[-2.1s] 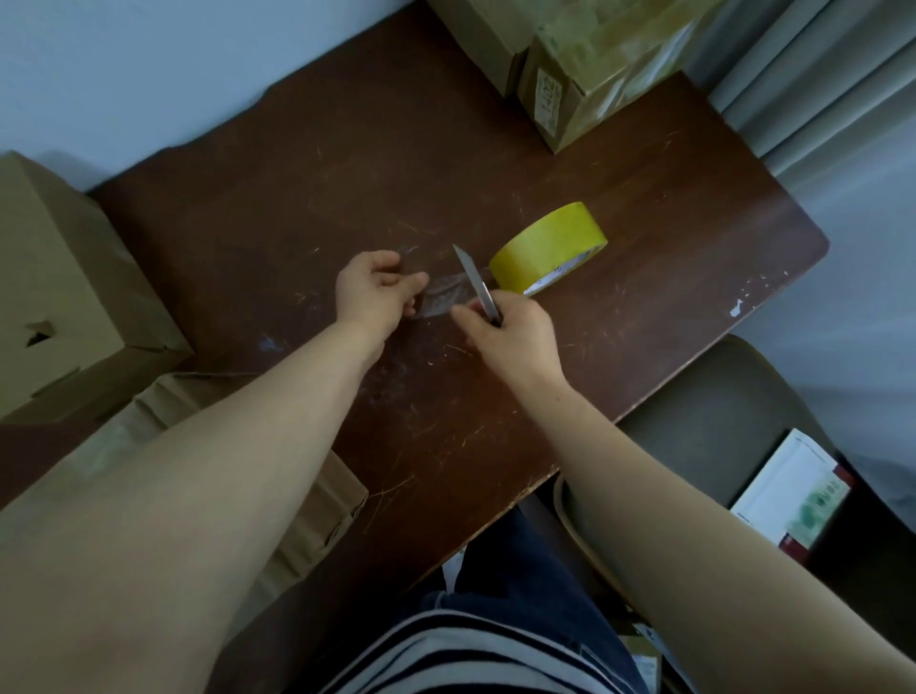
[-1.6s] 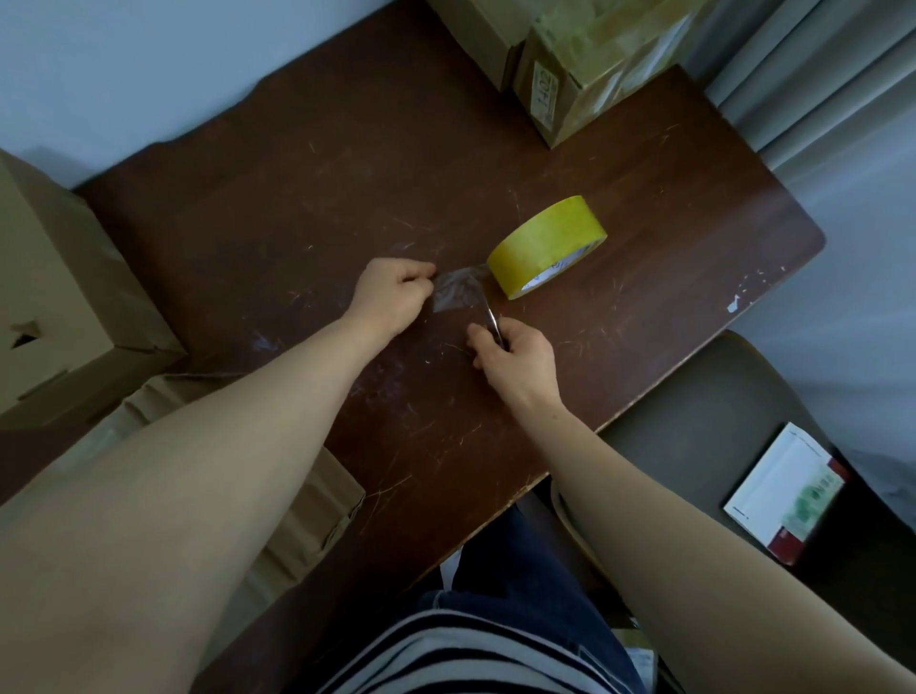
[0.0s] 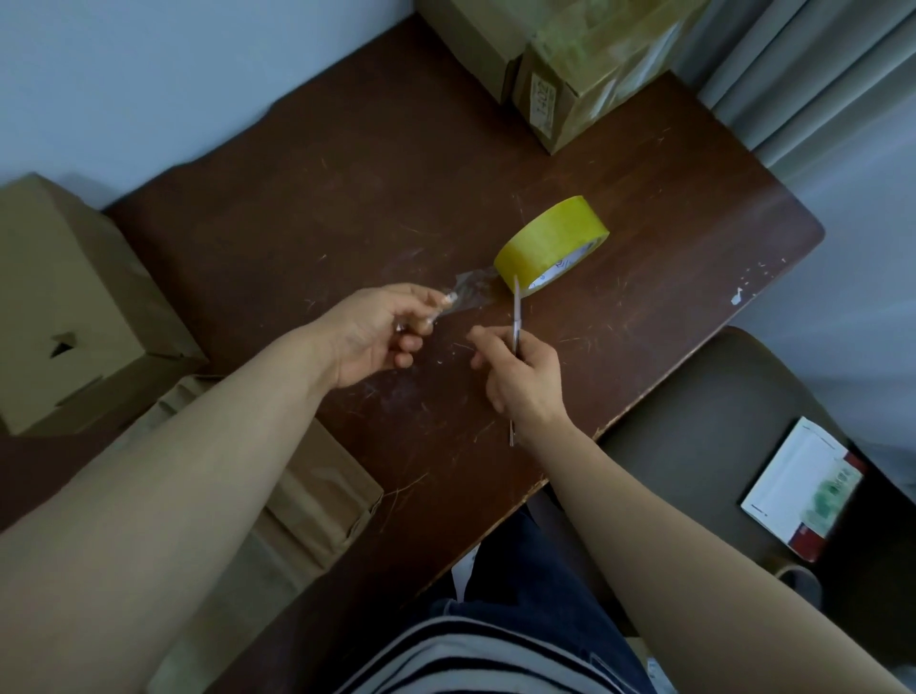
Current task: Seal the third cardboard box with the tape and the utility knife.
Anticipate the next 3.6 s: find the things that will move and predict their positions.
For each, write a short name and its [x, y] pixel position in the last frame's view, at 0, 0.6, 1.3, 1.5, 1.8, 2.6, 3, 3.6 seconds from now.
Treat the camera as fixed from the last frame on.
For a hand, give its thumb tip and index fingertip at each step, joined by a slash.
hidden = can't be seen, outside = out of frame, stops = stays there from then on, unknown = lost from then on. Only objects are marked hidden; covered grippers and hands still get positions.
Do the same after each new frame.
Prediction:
silver utility knife: [515, 351] [443, 358] [467, 370] [447, 374] [475, 386] [496, 381] [485, 374] [492, 367]
left hand: [433, 317]/[450, 309] [408, 306]/[433, 321] [428, 308]/[405, 297] [411, 282]/[396, 283] [393, 285]/[386, 278] [406, 297]/[380, 280] [408, 300]/[391, 285] [443, 304]/[433, 293]
right hand: [474, 334]/[475, 348] [448, 315]/[440, 327] [453, 372]/[462, 338] [458, 369]/[463, 353] [470, 391]/[481, 363] [480, 347]/[468, 362] [471, 337]/[459, 353] [469, 335]/[459, 349]

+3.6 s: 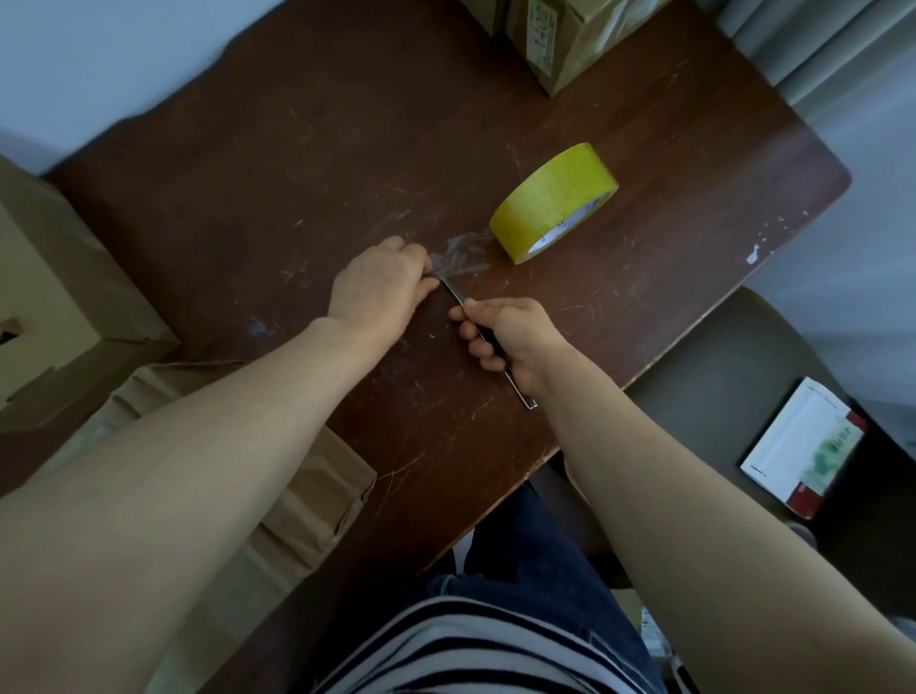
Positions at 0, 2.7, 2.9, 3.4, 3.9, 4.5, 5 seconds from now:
yellow tape roll: [554, 203] [551, 225] [555, 223] [606, 195] [568, 220] [627, 252] [665, 246]
silver utility knife: [490, 341] [463, 347] stops
left hand: [435, 272]/[423, 261] [463, 226]/[466, 204] [466, 225]/[474, 211] [443, 187]/[438, 166] [281, 118]/[258, 137] [259, 154]/[251, 178] [244, 220]/[239, 232]
right hand: [464, 306]/[454, 322] [500, 220]/[493, 212] [503, 219]/[496, 213] [519, 192]/[531, 183] [559, 191]/[517, 176] [627, 222]/[569, 198] [609, 196]/[628, 215]

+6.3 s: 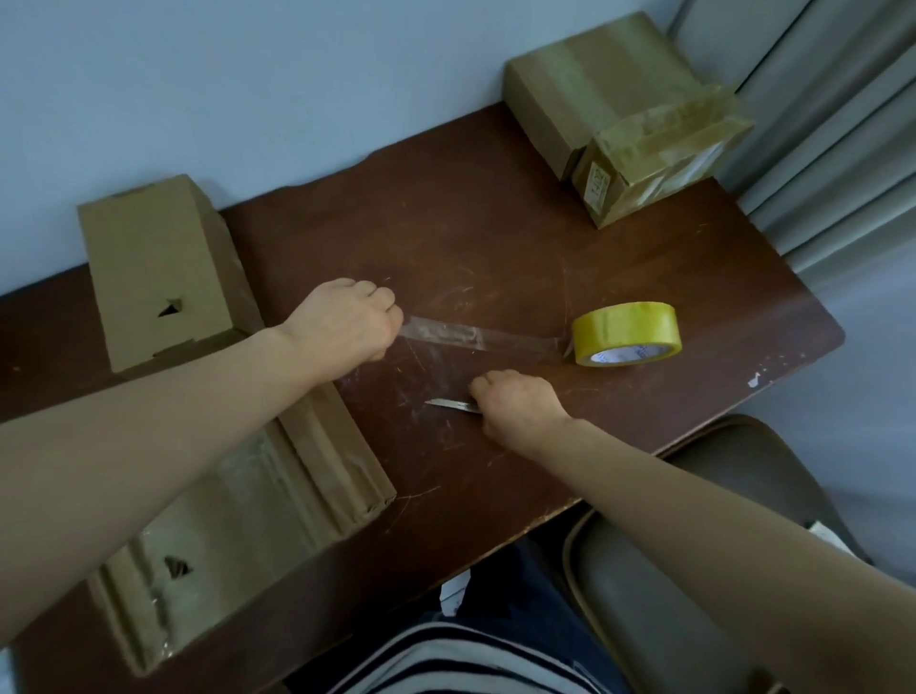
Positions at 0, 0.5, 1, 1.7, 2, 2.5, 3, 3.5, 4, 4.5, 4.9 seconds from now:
silver utility knife: [475, 409] [548, 409] hidden hidden hidden hidden hidden hidden hidden [443, 449] [443, 449]
clear tape strip: hidden hidden hidden [378, 305] [319, 366] [161, 558] [188, 540] [191, 514] [191, 544] [145, 616] [101, 585]
left hand: [387, 329]/[383, 321] [348, 344]/[357, 336] [374, 326]/[380, 318] [311, 281]/[309, 294] [214, 341]/[205, 358] [38, 593]/[31, 583] outside [231, 618]/[124, 551] [224, 593]/[169, 524] [34, 622]/[219, 611] [67, 557]/[105, 533]
right hand: [489, 408]/[475, 386] [519, 377]/[508, 393] [499, 371]/[493, 371] [459, 284]/[382, 344] [371, 379]/[370, 360] [246, 531]/[238, 506] [208, 544]/[228, 518] [219, 499]/[219, 495] [197, 541]/[219, 510] [141, 588]/[141, 574] [129, 642]/[137, 615]

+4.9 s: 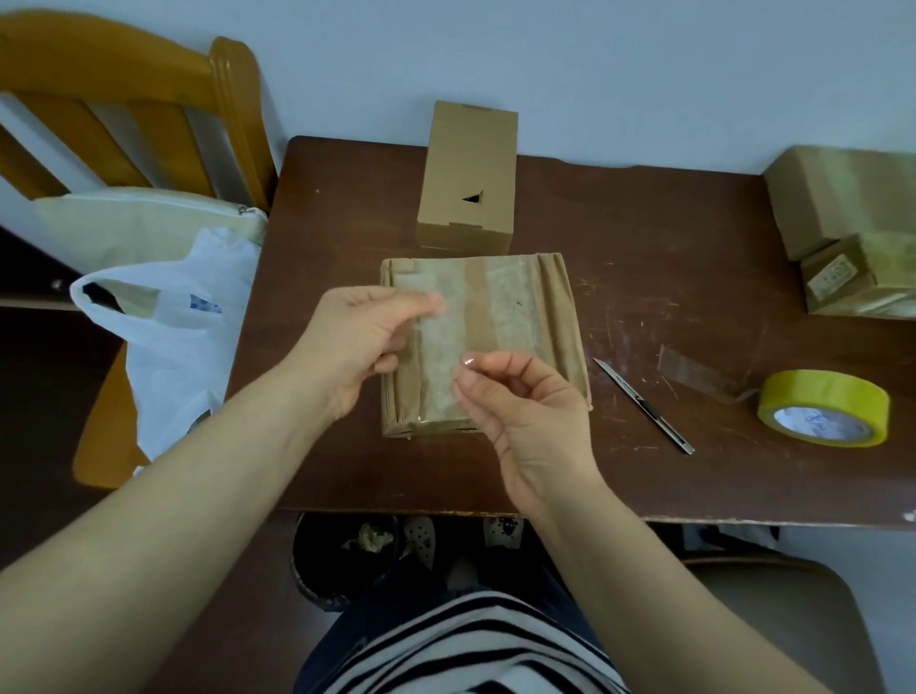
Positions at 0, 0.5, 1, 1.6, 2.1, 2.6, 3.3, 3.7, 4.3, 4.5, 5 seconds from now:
clear tape strip: [449, 336] [442, 358] [440, 355] [438, 355] [440, 346] [440, 352] stops
left hand: [450, 304]/[439, 311] [446, 319]/[446, 307] [441, 327]/[443, 313] [438, 324]/[443, 310] [438, 302]/[430, 294] [369, 212]/[373, 230] [421, 289]/[368, 242] [412, 264]/[393, 257] [405, 260]/[396, 265] [402, 259]/[394, 265] [409, 259]/[381, 251]
right hand: [455, 382]/[477, 366] [436, 395]/[448, 393] [435, 389]/[428, 382] [402, 419]/[416, 370] [391, 452]/[433, 375] [396, 355]/[421, 311] [393, 456]/[427, 379] [364, 349]/[420, 284] [374, 386]/[417, 316] [374, 389]/[421, 324] [423, 348]/[454, 291]

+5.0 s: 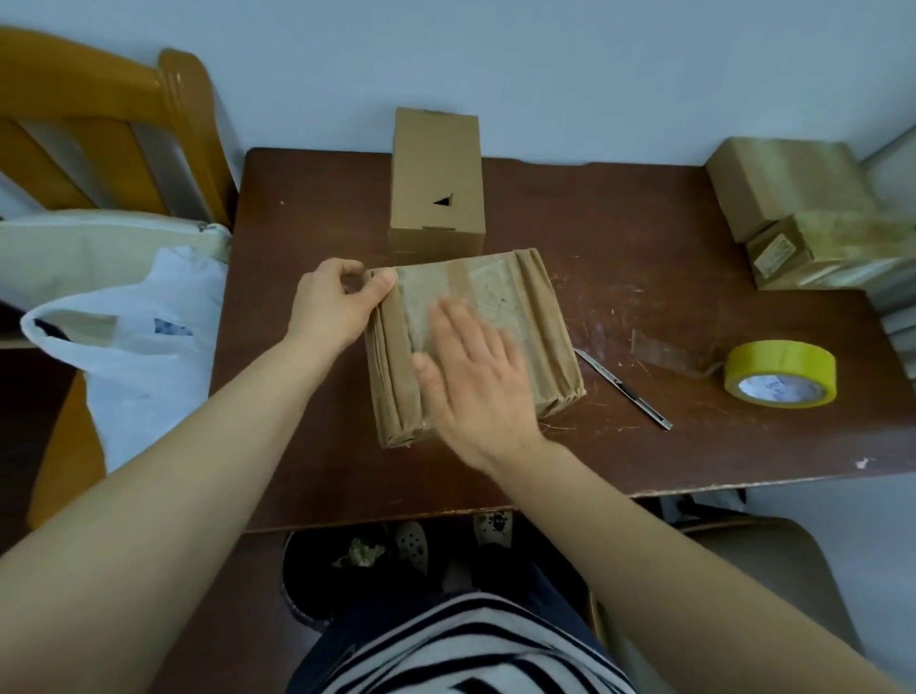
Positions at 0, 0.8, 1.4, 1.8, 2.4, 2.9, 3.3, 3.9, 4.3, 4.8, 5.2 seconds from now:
worn square cardboard box: [472, 346] [453, 336] stops
left hand: [389, 265]/[357, 259] [412, 262]/[457, 251] [674, 347]/[670, 332] [770, 361]/[776, 354] [756, 350]/[754, 338] [672, 414]/[673, 410] [663, 422]/[660, 440] [599, 407]/[610, 400] [616, 382]/[618, 383] [628, 345]/[635, 345] [637, 332]/[616, 336]
right hand: [416, 350]/[439, 292] [459, 301]/[463, 320] [701, 347]/[691, 355] [765, 348]/[747, 357] [759, 356]/[740, 352] [687, 412]/[673, 421] [659, 439]/[664, 424] [624, 429]/[619, 427] [629, 430]/[638, 423] [646, 410]/[642, 399] [665, 395]/[657, 388]

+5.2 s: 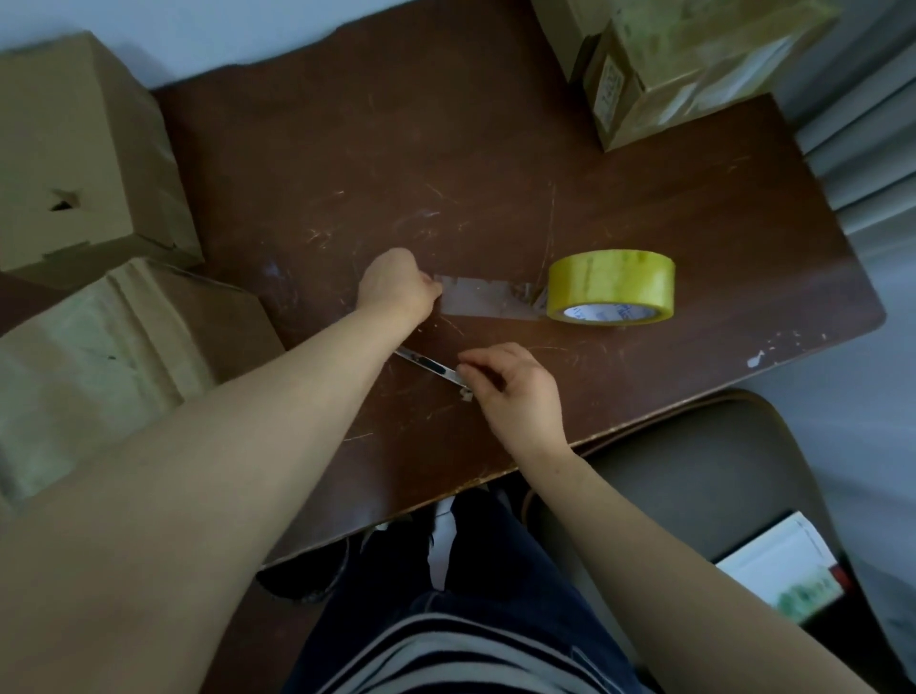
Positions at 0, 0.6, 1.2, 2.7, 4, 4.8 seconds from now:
yellow tape roll: [610, 288] [610, 288] [565, 307] [177, 530] [46, 583] outside
worn square cardboard box: [107, 379] [107, 379] [107, 379] [107, 379] [163, 406] [157, 416]
left hand: [437, 275]/[422, 285] [440, 281]/[418, 267] [445, 273]/[449, 280] [11, 247]/[2, 247] [68, 261]/[69, 231] [64, 282]/[113, 281]
right hand: [464, 364]/[459, 353] [550, 321]/[541, 301] [518, 297]/[548, 283] [78, 525]/[78, 403] outside outside/[119, 601]

